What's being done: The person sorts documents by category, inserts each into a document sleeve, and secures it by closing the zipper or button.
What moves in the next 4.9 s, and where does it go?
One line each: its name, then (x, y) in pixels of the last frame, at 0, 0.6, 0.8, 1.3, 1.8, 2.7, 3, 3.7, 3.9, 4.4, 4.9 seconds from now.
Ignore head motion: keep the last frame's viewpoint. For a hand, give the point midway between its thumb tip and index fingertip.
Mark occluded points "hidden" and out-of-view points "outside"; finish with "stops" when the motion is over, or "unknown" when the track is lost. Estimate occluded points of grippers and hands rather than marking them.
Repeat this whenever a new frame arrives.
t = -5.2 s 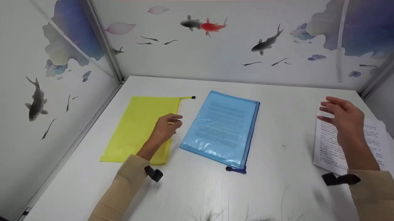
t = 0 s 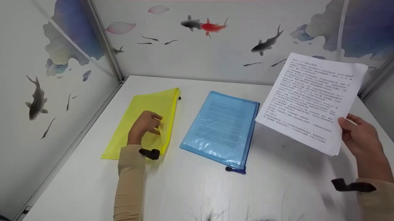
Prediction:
yellow zipper document sleeve: (143, 125) (159, 128) (166, 126) (183, 117) (202, 108) stops
stack of printed white papers: (311, 101) (286, 106) (285, 106) (282, 107) (282, 106) (257, 114) (256, 116) (252, 111) stops
left hand: (165, 122) (178, 124) (185, 122) (203, 116) (223, 106) stops
right hand: (340, 115) (318, 115) (318, 116) (317, 117) (319, 117) (290, 119) (290, 121) (284, 114) (284, 113) (281, 116) (285, 115)

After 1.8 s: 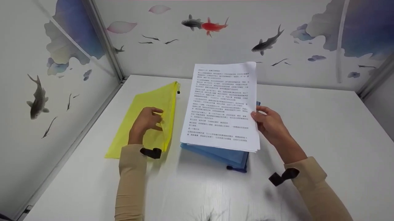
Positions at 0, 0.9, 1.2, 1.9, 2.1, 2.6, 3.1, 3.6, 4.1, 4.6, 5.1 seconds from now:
stack of printed white papers: (222, 106) (201, 118) (201, 120) (197, 116) stops
right hand: (255, 110) (232, 117) (232, 119) (226, 113) (226, 112) (224, 116) (228, 114) (229, 109) (226, 113) stops

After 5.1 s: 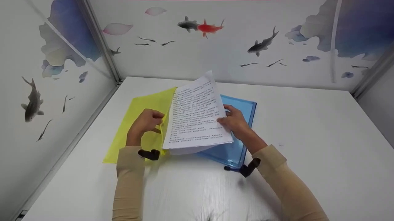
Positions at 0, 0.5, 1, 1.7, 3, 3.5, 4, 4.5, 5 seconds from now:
right hand: (221, 113) (221, 109) (217, 112) (216, 120) (210, 120) (211, 119) (211, 116) (212, 113) (210, 113)

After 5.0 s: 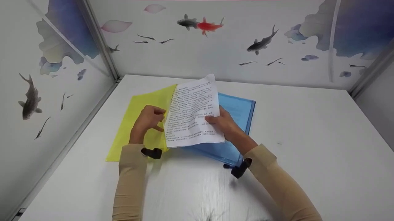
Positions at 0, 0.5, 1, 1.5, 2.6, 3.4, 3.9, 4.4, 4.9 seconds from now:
yellow zipper document sleeve: (142, 123) (142, 123) (148, 120) (148, 119) (153, 118) (156, 117) stops
stack of printed white papers: (193, 114) (190, 113) (191, 116) (188, 114) (179, 115) (176, 116) (173, 116) (171, 117) (169, 116)
left hand: (169, 114) (169, 112) (173, 114) (171, 112) (176, 111) (178, 112) (179, 112) (177, 112) (176, 111)
right hand: (209, 111) (207, 112) (211, 106) (210, 109) (195, 113) (186, 115) (181, 116) (185, 115) (189, 103)

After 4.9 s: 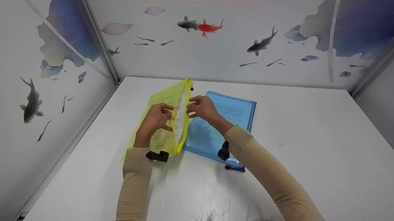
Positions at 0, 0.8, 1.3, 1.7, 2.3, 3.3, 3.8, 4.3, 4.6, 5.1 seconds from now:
yellow zipper document sleeve: (159, 120) (159, 120) (161, 121) (163, 122) (165, 121) (169, 120) (170, 119) (167, 120) stops
left hand: (177, 112) (177, 113) (179, 116) (185, 121) (192, 127) (206, 101) (204, 95) (204, 94) (205, 93) (203, 98)
right hand: (190, 104) (193, 84) (192, 82) (194, 81) (195, 81) (197, 79) (198, 80) (198, 83) stops

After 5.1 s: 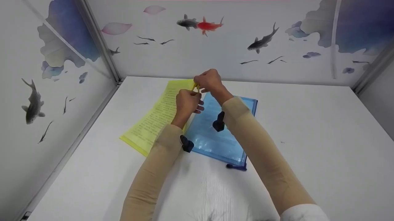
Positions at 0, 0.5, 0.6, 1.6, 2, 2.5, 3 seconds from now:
yellow zipper document sleeve: (166, 119) (167, 118) (171, 117) (178, 113) (178, 111) (181, 112) (176, 116)
stack of printed white papers: (166, 119) (167, 118) (170, 117) (178, 113) (178, 111) (181, 112) (176, 116)
left hand: (204, 97) (200, 108) (199, 112) (184, 143) (174, 161) (165, 175) (165, 172)
right hand: (198, 82) (201, 80) (203, 78) (212, 74) (214, 73) (218, 75) (213, 79)

